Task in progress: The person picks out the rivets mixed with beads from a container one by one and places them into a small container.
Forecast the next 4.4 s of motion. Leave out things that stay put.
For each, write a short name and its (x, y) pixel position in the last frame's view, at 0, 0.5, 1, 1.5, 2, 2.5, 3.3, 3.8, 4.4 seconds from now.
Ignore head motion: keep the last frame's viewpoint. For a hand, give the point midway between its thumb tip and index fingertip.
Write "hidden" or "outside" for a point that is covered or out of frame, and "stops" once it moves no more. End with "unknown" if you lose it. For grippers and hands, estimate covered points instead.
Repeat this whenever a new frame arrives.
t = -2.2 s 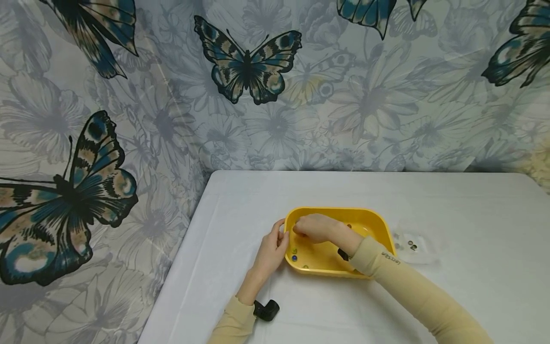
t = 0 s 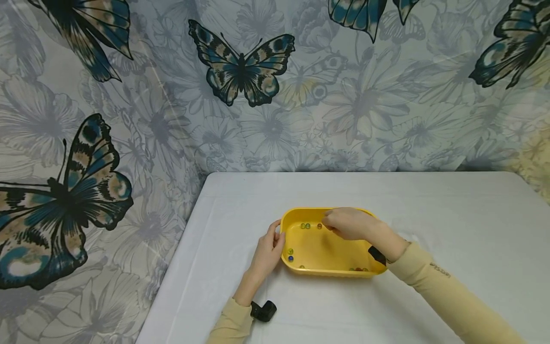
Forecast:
small metal rivet: (323, 224) (333, 222) (347, 221) (355, 223) (361, 224) (371, 225) (385, 228) (394, 230) (403, 233)
right hand: (341, 232) (350, 230) (363, 230) (372, 232) (377, 235) (387, 235) (398, 239) (407, 239) (414, 241)

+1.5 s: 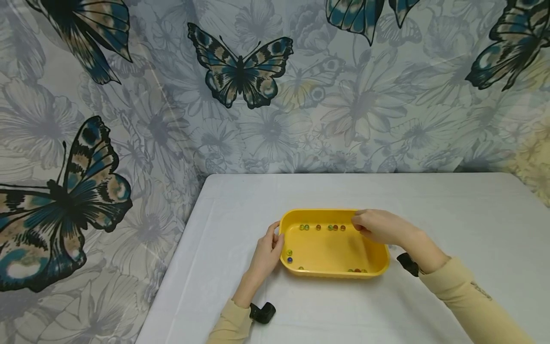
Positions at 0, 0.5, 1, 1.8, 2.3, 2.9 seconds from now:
small metal rivet: (353, 224) (360, 225) (369, 226) (383, 229) (392, 231) (401, 234)
right hand: (370, 233) (375, 235) (385, 236) (396, 240) (405, 240) (412, 242)

